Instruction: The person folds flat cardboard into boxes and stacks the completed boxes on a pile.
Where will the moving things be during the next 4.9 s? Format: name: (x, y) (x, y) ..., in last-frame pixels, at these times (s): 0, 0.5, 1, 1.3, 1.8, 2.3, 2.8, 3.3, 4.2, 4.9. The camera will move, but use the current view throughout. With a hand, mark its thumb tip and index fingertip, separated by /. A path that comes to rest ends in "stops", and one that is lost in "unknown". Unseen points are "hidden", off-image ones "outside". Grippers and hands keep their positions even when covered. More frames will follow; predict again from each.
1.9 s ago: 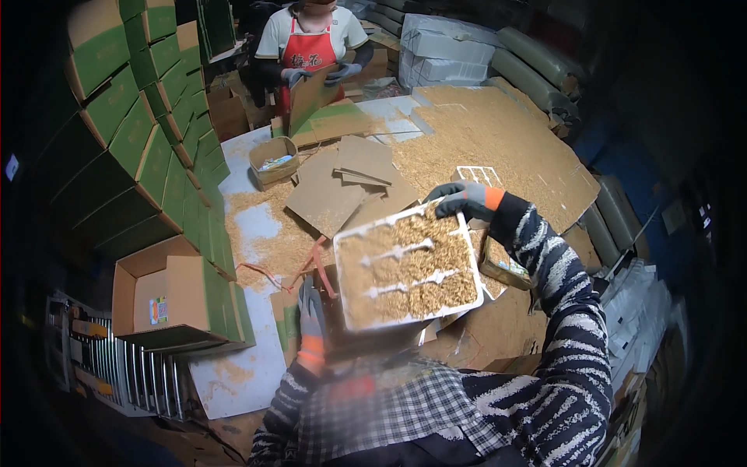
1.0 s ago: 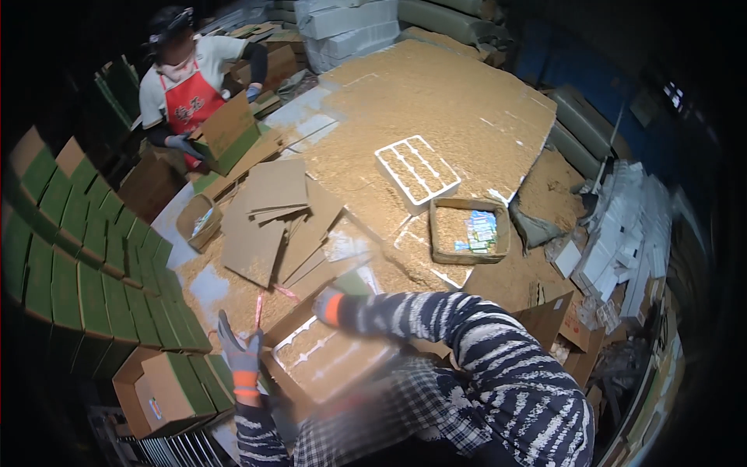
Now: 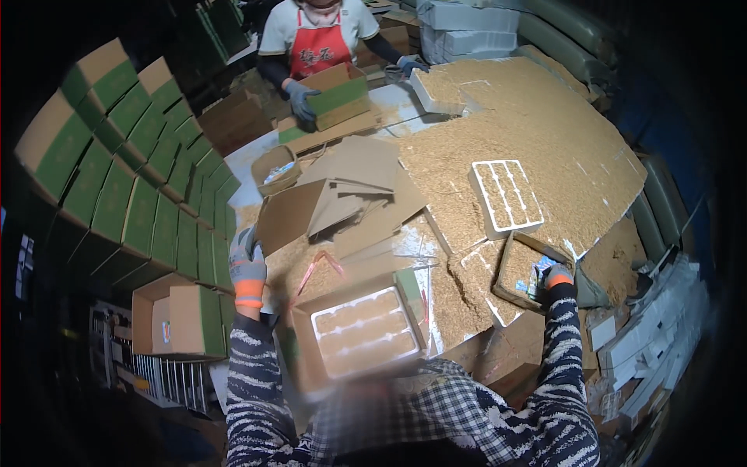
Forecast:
green and brown cardboard box: (356, 336) (356, 336) (356, 336) (362, 331) (195, 314) (154, 310) stops
green and brown cardboard box: hidden hidden hidden (248, 373) (248, 373) (248, 373) (309, 356) (340, 344) (311, 383) (334, 391)
brown cardboard sheet: (289, 216) (373, 313) (363, 334) (352, 335) (180, 311) (145, 315) (145, 315) hidden hidden hidden
small colorful leaflet: (542, 274) (432, 262) (375, 349) (373, 353) (228, 335) (164, 326) hidden hidden hidden hidden
red plastic string: hidden hidden hidden hidden hidden hidden (352, 329) (310, 308) (324, 340) (291, 343)
left hand: (255, 245)/(254, 227) (324, 341)/(334, 341) (295, 340)/(286, 319) (337, 344)/(322, 332) (150, 362)/(134, 357) (171, 362)/(161, 359) (320, 336)/(308, 316) (300, 308)/(296, 291) (301, 319)/(287, 295) (342, 321)/(346, 313)
right hand: (544, 278)/(545, 276) (451, 274)/(444, 265) (425, 303)/(420, 269) (393, 335)/(403, 296) (269, 317)/(253, 293) (209, 315)/(217, 288) (358, 379)/(339, 361) (395, 360)/(369, 331) (365, 313)/(351, 295) (366, 358)/(361, 332)

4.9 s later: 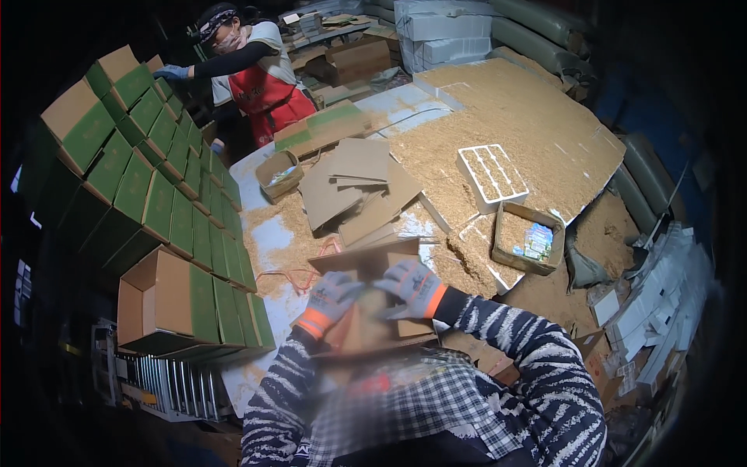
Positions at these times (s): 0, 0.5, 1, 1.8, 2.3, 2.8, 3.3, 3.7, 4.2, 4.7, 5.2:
green and brown cardboard box: (371, 301) (384, 280) (353, 258) (402, 269) (384, 288) (393, 301) (395, 292) stops
white foam tray filled with husks: (490, 253) (490, 253) (490, 253) (490, 253) (494, 251) (464, 241) (397, 293) (399, 298) (399, 298) (399, 298) hidden
brown cardboard sheet: hidden hidden hidden hidden hidden hidden hidden hidden (324, 204) (329, 197) (407, 283)
small colorful leaflet: hidden hidden hidden hidden hidden hidden hidden hidden (545, 206) (534, 203) (444, 239)
square woven basket of leaflets: (528, 238) (528, 238) (528, 238) (545, 216) stops
red plastic string: (306, 325) (287, 330) hidden hidden hidden (286, 369) stops
left hand: (357, 294)/(360, 286) (262, 339)/(264, 337) (305, 295)/(293, 267) (313, 290)/(297, 272) (321, 304)/(310, 278) (352, 290)/(339, 273) (357, 315)/(335, 292) (340, 313)/(328, 302) (342, 224)/(323, 206) (340, 202)/(336, 193) (371, 316)/(382, 315)
right hand: (384, 322)/(377, 298) (395, 297)/(376, 274) (367, 295)/(375, 271) (553, 244)/(551, 235) (504, 271)/(526, 272) (512, 252)/(518, 215) (430, 294)/(433, 266) (456, 247)/(451, 228) (547, 214)/(549, 214) (529, 200)/(531, 195) (454, 248)/(453, 239)

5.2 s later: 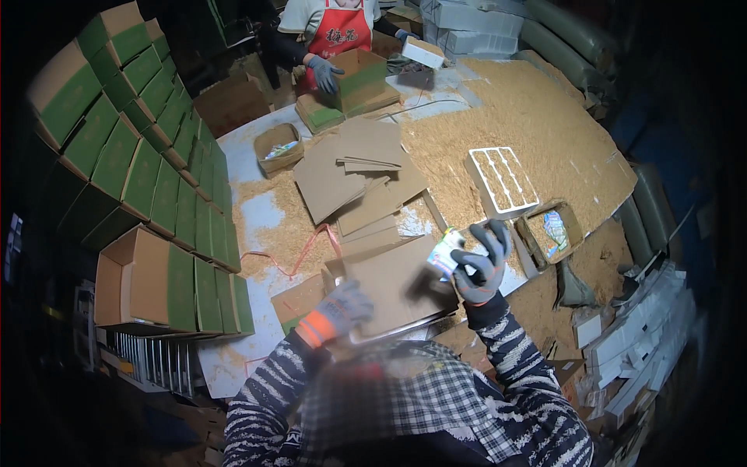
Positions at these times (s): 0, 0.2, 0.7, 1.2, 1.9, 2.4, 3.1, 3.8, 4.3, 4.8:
green and brown cardboard box: (388, 292) (388, 292) (384, 296) (289, 277) (123, 271) stops
green and brown cardboard box: (299, 306) (299, 306) (299, 306) (299, 306) (299, 306) (363, 320) (367, 294) (366, 289) (385, 291) (348, 275)
brown cardboard sheet: (397, 284) (381, 295) (375, 303) (273, 271) (114, 270) hidden hidden hidden hidden hidden
small colorful leaflet: (446, 253) (391, 312) (392, 308) (300, 289) hidden hidden hidden hidden hidden hidden
left hand: (356, 317)/(368, 317) (354, 322)/(370, 324) (362, 321)/(355, 304) (201, 323)/(203, 295) (134, 335)/(124, 336) (327, 329)/(313, 308) (332, 310)/(323, 278) (304, 243)/(305, 227) (347, 271)/(355, 256) (334, 292)/(333, 276)
right hand: (455, 264)/(456, 256) (399, 309)/(391, 303) (410, 290)/(419, 261) (353, 261)/(350, 209) (172, 277)/(177, 254) (378, 365)/(367, 337) (408, 306)/(390, 296) (390, 315)/(386, 308) (392, 310)/(375, 279) (370, 300)/(367, 293)

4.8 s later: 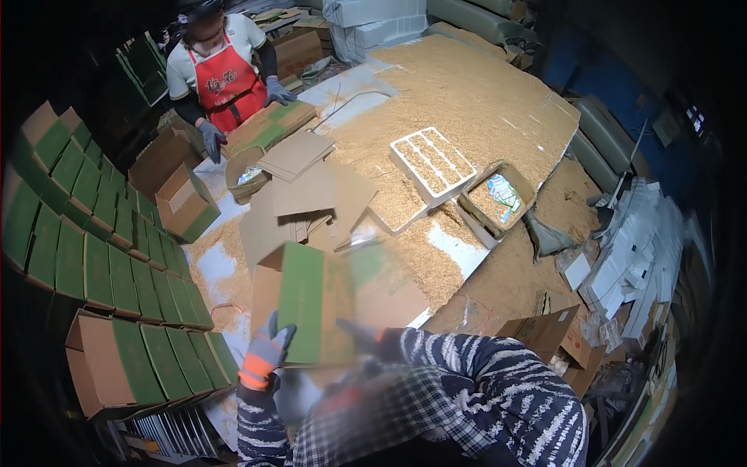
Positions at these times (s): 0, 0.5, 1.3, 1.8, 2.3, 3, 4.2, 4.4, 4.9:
green and brown cardboard box: (303, 306) (334, 314) (333, 329) (339, 324) stops
white foam tray filled with husks: (433, 163) (433, 164) (347, 294) (345, 326) stops
brown cardboard sheet: hidden hidden hidden hidden (259, 235) (250, 276) (281, 296) (281, 289) (302, 286)
small colorful leaflet: hidden hidden hidden hidden hidden (495, 186) (497, 189) (495, 190) (368, 280)
left hand: (292, 328)/(287, 313) (339, 369)/(346, 348) (300, 324)/(289, 316) (280, 284)/(256, 269) (270, 269)/(257, 246) (230, 328)/(224, 311) (258, 352)/(253, 337) (256, 349)/(251, 331) (285, 349)/(285, 336)
right hand: (336, 322)/(333, 314) (432, 186)/(446, 199) (400, 278)/(386, 229) (386, 310)/(387, 293) (450, 197)/(455, 178) (498, 193)/(500, 193) (502, 193)/(504, 191) (503, 191)/(506, 189) (398, 282)/(388, 275)

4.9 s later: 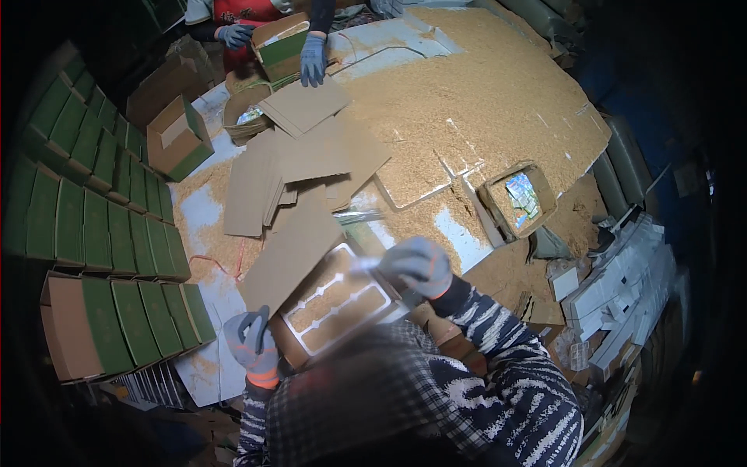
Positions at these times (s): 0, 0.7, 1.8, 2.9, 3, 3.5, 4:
green and brown cardboard box: (329, 304) (314, 306) (48, 313) (48, 329) stops
green and brown cardboard box: (338, 255) (338, 255) (338, 255) (294, 291) (300, 286) (322, 304) (333, 277)
brown cardboard sheet: (289, 259) (320, 309) (55, 306) hidden hidden hidden hidden
left hand: (262, 325)/(264, 313) (258, 326)/(250, 303) (89, 390)/(81, 379) (257, 299)/(250, 280) (259, 292)/(253, 276) (281, 282)/(284, 268) (253, 283)/(248, 264)
right hand: (399, 273)/(391, 265) (368, 280)/(339, 272) (70, 317)/(62, 250) (329, 268)/(307, 256) (326, 275)/(306, 259) (334, 339)/(325, 330) (345, 315)/(318, 282)

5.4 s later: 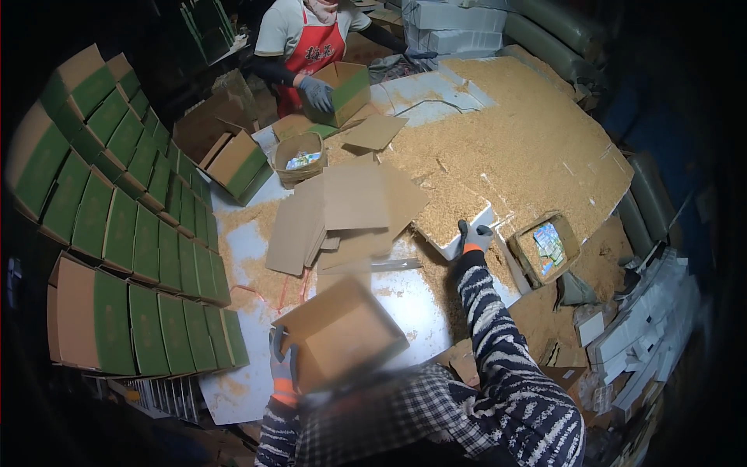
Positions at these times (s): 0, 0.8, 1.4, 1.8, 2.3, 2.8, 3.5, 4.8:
green and brown cardboard box: (338, 334) (355, 340) (365, 327) (372, 328) (372, 328) (369, 323) (347, 318) hidden
white foam tray filled with husks: (453, 218) (363, 321) (375, 326) (375, 326) (375, 326) hidden hidden hidden
brown cardboard sheet: (356, 196) (356, 196) (356, 196) (345, 195) (361, 257) (363, 332) (330, 327) hidden
small colorful leaflet: hidden hidden hidden (543, 232) (372, 333) hidden hidden hidden
left hand: (295, 348)/(282, 329) (318, 329)/(293, 309) (298, 307)/(282, 287) (331, 221)/(301, 211) (323, 303)/(329, 284) (343, 357)/(353, 337) (300, 347)/(296, 328) (255, 447)/(246, 449)
right hand: (460, 222)/(480, 226) (397, 302)/(407, 264) (526, 234)/(534, 223) (547, 237)/(548, 237) (422, 309)/(419, 286) (411, 321)/(386, 310) (388, 307)/(388, 272) (299, 425)/(293, 424)

